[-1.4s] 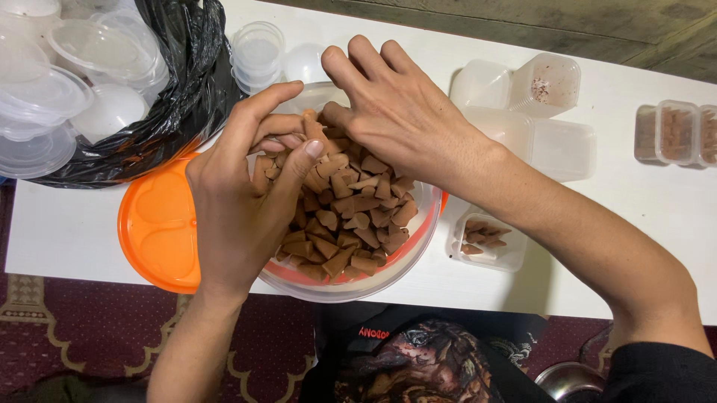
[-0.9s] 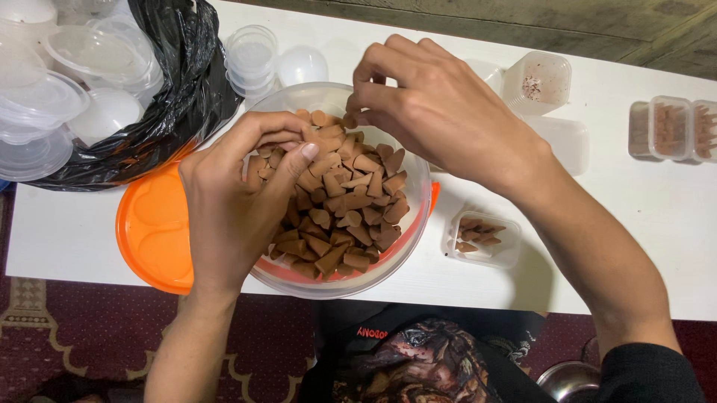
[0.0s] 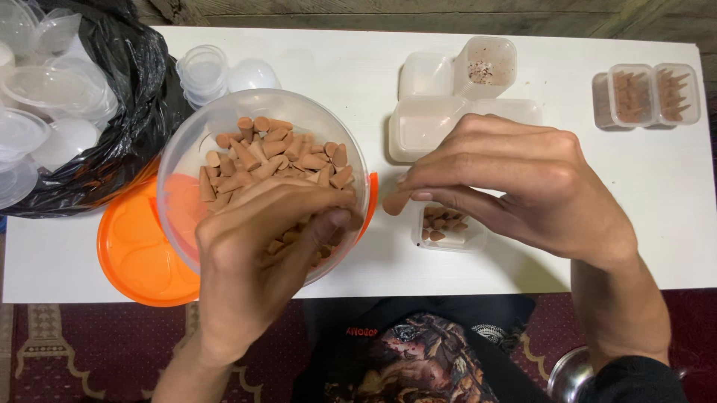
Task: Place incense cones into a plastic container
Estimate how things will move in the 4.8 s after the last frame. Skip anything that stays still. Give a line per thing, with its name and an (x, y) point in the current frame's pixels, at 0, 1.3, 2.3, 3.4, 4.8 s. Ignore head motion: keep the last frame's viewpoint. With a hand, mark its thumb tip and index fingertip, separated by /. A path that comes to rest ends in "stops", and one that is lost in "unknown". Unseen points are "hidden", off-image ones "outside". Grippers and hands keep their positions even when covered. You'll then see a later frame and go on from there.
brown incense cone: (395, 201) (506, 236) hidden hidden hidden
brown incense cone: (351, 218) (478, 237) hidden hidden hidden
left hand: (339, 210)/(345, 209) (472, 237)/(474, 240) (456, 236)/(456, 239) (440, 238)/(439, 230) (449, 244)/(457, 245)
right hand: (416, 194)/(410, 180) (522, 249)/(505, 234) (473, 236)/(469, 242) (476, 237)/(475, 240) (473, 241)/(476, 241)

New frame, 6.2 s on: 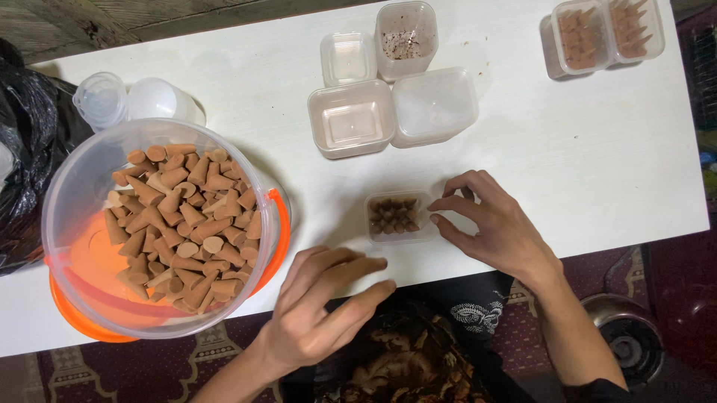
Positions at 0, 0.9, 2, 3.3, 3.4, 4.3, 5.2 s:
brown incense cone: hidden hidden hidden (126, 129) (126, 130) (123, 145) (125, 146)
left hand: (382, 290)/(385, 279) (92, 237)/(59, 225) (81, 209)/(96, 177) (87, 214)/(105, 201) (93, 211)/(112, 200) (144, 160)/(153, 164) (116, 200)/(114, 184)
right hand: (437, 219)/(429, 211) (239, 197)/(216, 181) (225, 157)/(167, 154) (146, 139)/(110, 110) (141, 142)/(106, 110) (138, 152)/(106, 129) (140, 151)/(108, 128)

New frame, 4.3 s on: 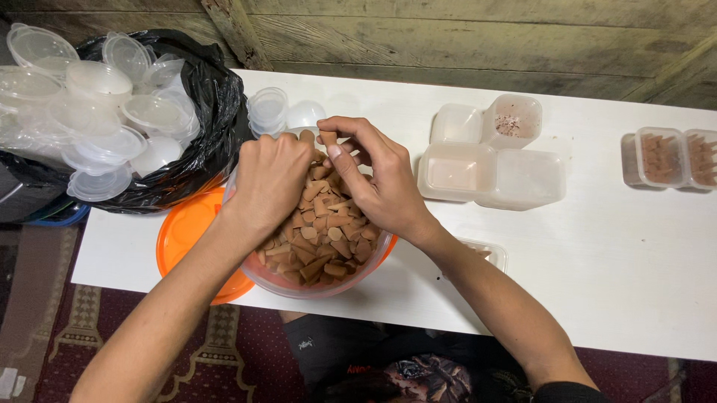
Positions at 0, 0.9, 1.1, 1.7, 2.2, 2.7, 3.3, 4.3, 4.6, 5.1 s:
brown incense cone: (328, 138) (329, 139) (328, 139) (328, 138) (329, 138) (328, 138) (329, 139) (328, 168) (349, 191) (443, 233)
brown incense cone: hidden hidden hidden hidden hidden hidden hidden (303, 168) (320, 198) (362, 253)
left hand: (292, 155)/(297, 160) (287, 175)/(287, 164) (284, 211)/(274, 209) (261, 191)/(260, 188) (282, 200)/(271, 205) (248, 188)/(253, 192) (249, 200)/(261, 197) (291, 170)/(303, 162) (326, 211)/(321, 168) (372, 265)/(355, 241)
right hand: (337, 145)/(322, 124) (337, 144)/(325, 124) (337, 146)/(325, 126) (334, 148)/(324, 129) (334, 148)/(324, 129) (335, 148)/(325, 128) (338, 144)/(328, 126) (330, 179)/(324, 154) (354, 206)/(350, 178) (437, 249)/(449, 226)

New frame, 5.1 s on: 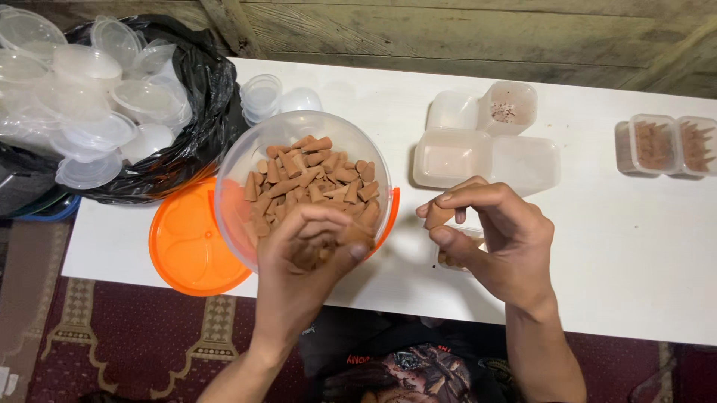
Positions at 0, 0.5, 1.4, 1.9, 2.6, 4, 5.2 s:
brown incense cone: (438, 215) (516, 233) (505, 260) (495, 244) hidden hidden hidden
brown incense cone: (356, 236) (461, 276) (464, 247) (461, 230) hidden hidden hidden
left hand: (366, 249)/(349, 224) (470, 281)/(455, 263) (464, 243)/(465, 234) (460, 229)/(465, 214) (464, 222)/(467, 212) (490, 264)/(483, 250) (470, 281)/(456, 223)
right hand: (431, 232)/(444, 207) (507, 242)/(528, 227) (503, 259)/(499, 243) (493, 252)/(494, 240) (490, 254)/(493, 247) (488, 262)/(486, 251) (495, 260)/(494, 261)

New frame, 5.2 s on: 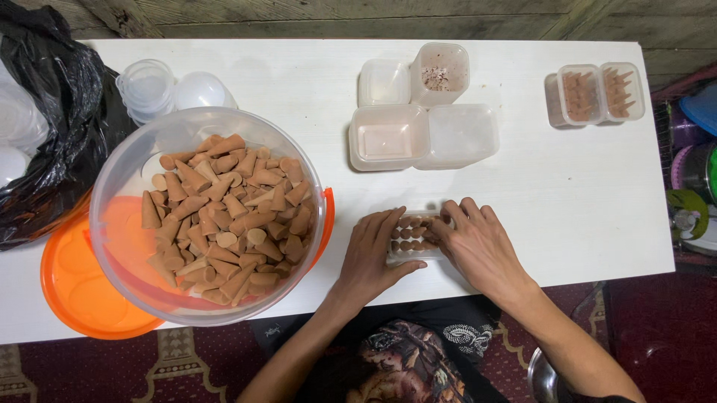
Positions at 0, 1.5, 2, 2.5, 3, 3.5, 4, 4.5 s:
brown incense cone: hidden hidden hidden (240, 160) (247, 149) (266, 156) (284, 171) (320, 195)
left hand: (424, 265)/(403, 207) (304, 374)/(285, 341) (131, 156)/(134, 133) (169, 145)/(179, 128) (209, 160)/(198, 167) (205, 164)/(216, 170) (195, 162)/(215, 162) (257, 216)/(244, 200)
right hand: (446, 239)/(445, 240) (399, 231)/(392, 214) (278, 160)/(265, 164) (287, 161)/(274, 174) (249, 158)/(232, 142) (270, 162)/(251, 149) (286, 175)/(265, 159) (331, 194)/(308, 177)

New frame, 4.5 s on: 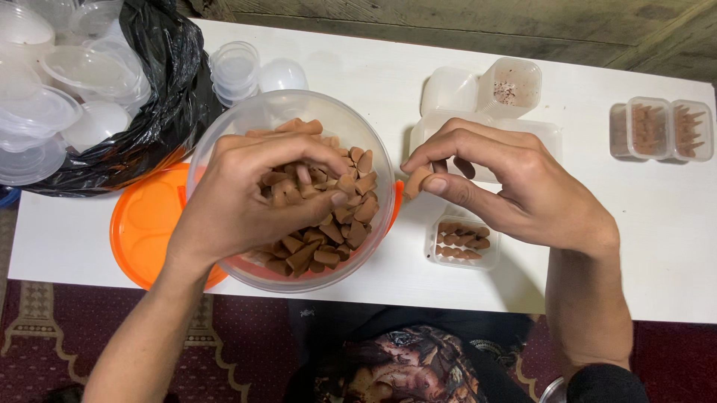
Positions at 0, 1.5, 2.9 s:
brown incense cone: (417, 181) (488, 245) hidden
brown incense cone: (346, 185) (473, 246) hidden
left hand: (349, 194)/(345, 176) (473, 244)/(473, 238) (472, 230)/(466, 215)
right hand: (430, 181)/(407, 164) (495, 264)/(493, 254) (492, 261)/(488, 263)

